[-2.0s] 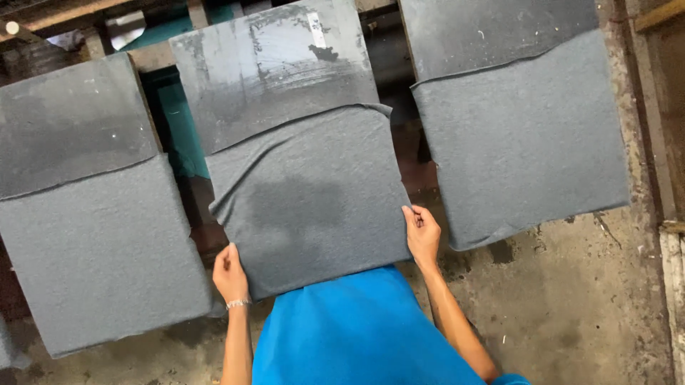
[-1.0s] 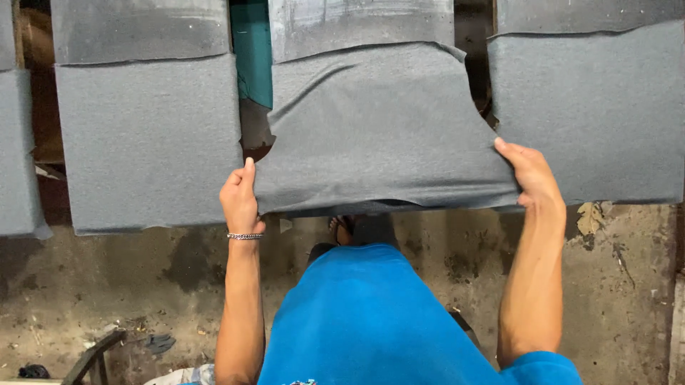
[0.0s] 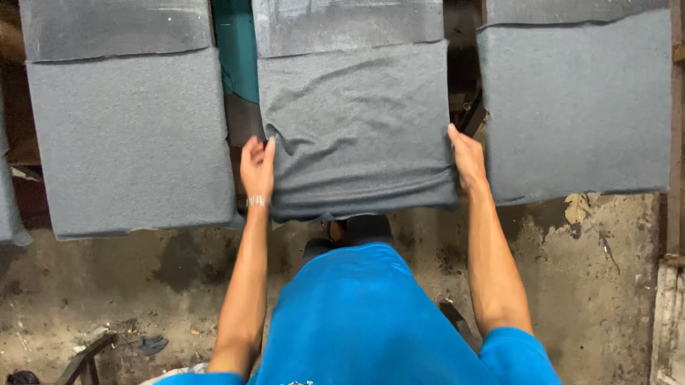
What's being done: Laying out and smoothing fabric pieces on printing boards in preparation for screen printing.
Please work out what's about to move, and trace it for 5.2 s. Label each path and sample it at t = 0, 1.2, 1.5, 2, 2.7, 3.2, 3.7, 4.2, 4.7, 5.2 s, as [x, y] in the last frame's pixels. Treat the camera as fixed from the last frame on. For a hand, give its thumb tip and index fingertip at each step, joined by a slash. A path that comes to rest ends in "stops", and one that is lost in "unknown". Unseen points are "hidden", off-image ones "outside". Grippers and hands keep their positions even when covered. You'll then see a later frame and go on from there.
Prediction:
grey fabric piece: [359, 130] [358, 110] [360, 114] [359, 120] [357, 111] [358, 115] [355, 97] [357, 106] [359, 116] [358, 119]
left hand: [274, 143]/[255, 139] [246, 45]/[243, 51] [249, 44]/[245, 49] [252, 52]/[244, 49] [252, 36]/[252, 36] [252, 36]/[251, 37] [350, 99]/[347, 76] [325, 58]/[309, 32] [293, 66]/[280, 51] [339, 81]/[338, 62]
right hand: [447, 126]/[444, 131] [476, 29]/[473, 38] [472, 30]/[470, 37] [456, 34]/[454, 40] [459, 14]/[458, 20] [450, 20]/[448, 25] [342, 127]/[340, 101] [346, 108]/[349, 71] [305, 111]/[307, 82] [320, 133]/[322, 103]

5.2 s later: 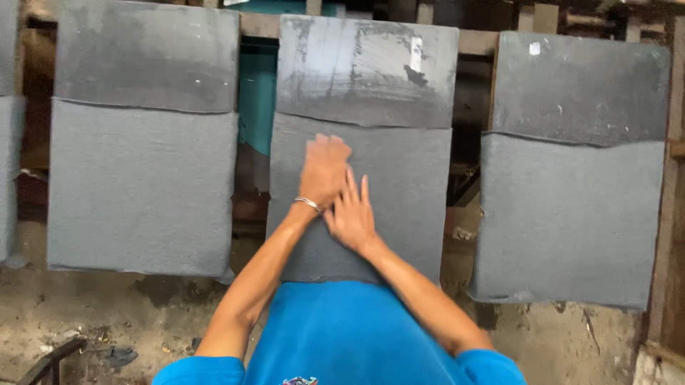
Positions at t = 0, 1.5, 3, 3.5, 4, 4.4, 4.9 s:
grey fabric piece: [359, 203] [374, 199] stops
grey fabric piece: [142, 190] [142, 190] [142, 190] [142, 190] [142, 190] [142, 190] [161, 189]
left hand: [347, 159]/[348, 143] [231, 368]/[230, 379] unknown
right hand: [320, 208]/[326, 181] [368, 267]/[405, 246] unknown

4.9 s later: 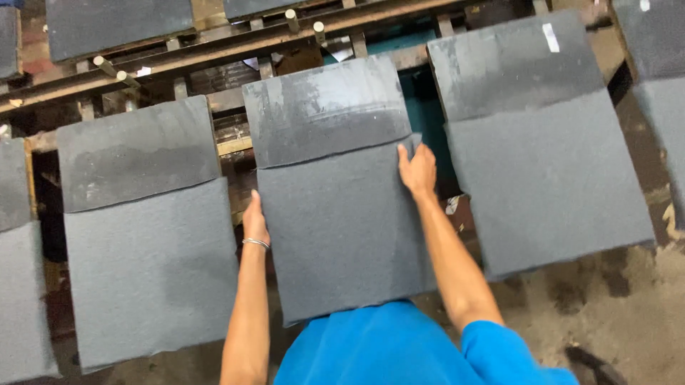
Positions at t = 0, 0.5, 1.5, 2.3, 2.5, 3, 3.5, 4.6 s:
left hand: [257, 189]/[264, 189] [239, 182]/[235, 183] [251, 166]/[246, 167] [249, 189]/[257, 197] [255, 189]/[259, 193] [264, 243]/[266, 248] [269, 253]/[266, 260] [293, 310]/[283, 310]
right hand: [400, 148]/[415, 148] [439, 136]/[436, 139] [428, 123]/[430, 122] [423, 146]/[417, 155] [426, 159]/[423, 164] [431, 208]/[434, 215] [438, 219]/[443, 225] [436, 278]/[443, 278]

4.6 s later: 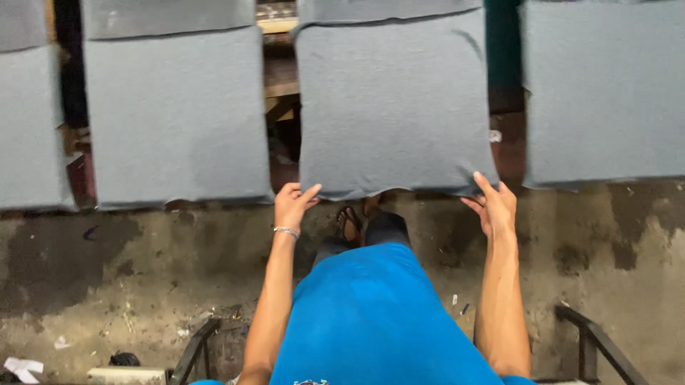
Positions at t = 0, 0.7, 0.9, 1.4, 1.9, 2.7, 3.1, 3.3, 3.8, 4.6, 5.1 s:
grey fabric piece: [394, 107] [394, 109] [394, 108] [395, 108] [393, 114] [391, 100] [395, 69] [399, 78] [393, 99] [387, 95] [387, 97]
left hand: [320, 186]/[308, 187] [341, 185]/[339, 192] [335, 199]/[329, 205] [302, 142]/[294, 139] [307, 46]/[295, 52] [297, 29]/[292, 29] [270, 2]/outside outside [294, 23]/[292, 23] [294, 72]/[289, 75] [293, 116]/[294, 127]
right hand: [476, 176]/[481, 180] [445, 187]/[450, 191] [450, 199]/[455, 199] [497, 151]/[502, 153] [483, 30]/[481, 35] [442, 32]/[450, 15] outside outside [503, 8]/[506, 10] [487, 69]/[480, 79] [491, 103]/[486, 114]

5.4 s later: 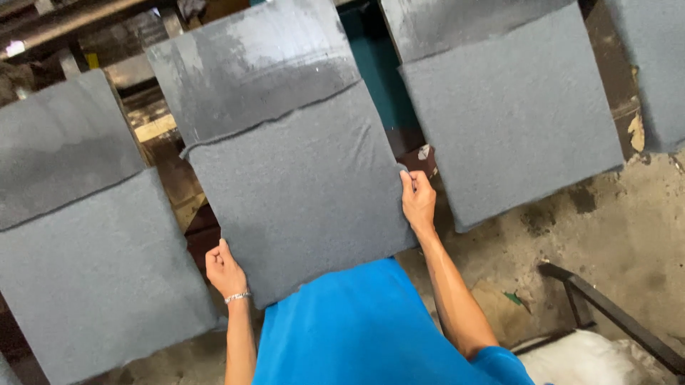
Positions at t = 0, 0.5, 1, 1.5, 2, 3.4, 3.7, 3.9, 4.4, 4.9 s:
grey fabric piece: [300, 195] [300, 187] [301, 193] [305, 211] [303, 207] [302, 199] [308, 201] stops
left hand: [221, 241]/[226, 249] [235, 265]/[236, 277] [240, 277]/[246, 290] [312, 286]/[292, 263] [312, 310]/[286, 286] [304, 299]/[285, 278] [284, 271]/[278, 280] [283, 270]/[278, 279] [284, 245]/[276, 240] [252, 145]/[215, 127]
right hand: [404, 174]/[407, 179] [412, 205]/[421, 223] [417, 209]/[423, 226] [332, 240]/[353, 208] [293, 247]/[293, 216] [285, 183]/[308, 149] [269, 203]/[265, 169] [296, 148]/[321, 112] [322, 136]/[346, 103] [304, 124]/[335, 92]

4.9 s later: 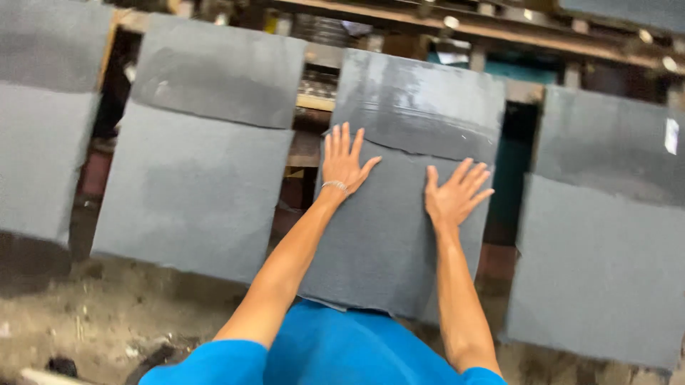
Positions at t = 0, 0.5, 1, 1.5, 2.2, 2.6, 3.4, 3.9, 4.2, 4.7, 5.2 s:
grey fabric piece: [193, 192] [193, 192] [193, 192] [193, 192] [193, 192] [185, 187] [206, 196] [197, 197] [211, 197] [178, 186] [185, 192]
left hand: [379, 160]/[360, 130] [362, 253]/[349, 219] [238, 329]/[242, 313] [161, 339]/[168, 333] [84, 242]/[85, 232] [94, 216]/[96, 215] [130, 139]/[135, 142] [110, 99]/[109, 97] [128, 101]/[127, 98] [136, 137]/[130, 120] [156, 127]/[140, 100]
right hand: [430, 169]/[469, 161] [415, 188]/[447, 175] [249, 263]/[272, 239] [90, 252]/[114, 214] [156, 230]/[176, 206] [248, 251]/[261, 250] [279, 168]/[285, 174] [296, 132]/[300, 136] [308, 135]/[311, 141] [203, 165]/[210, 147] [225, 138]/[246, 119]

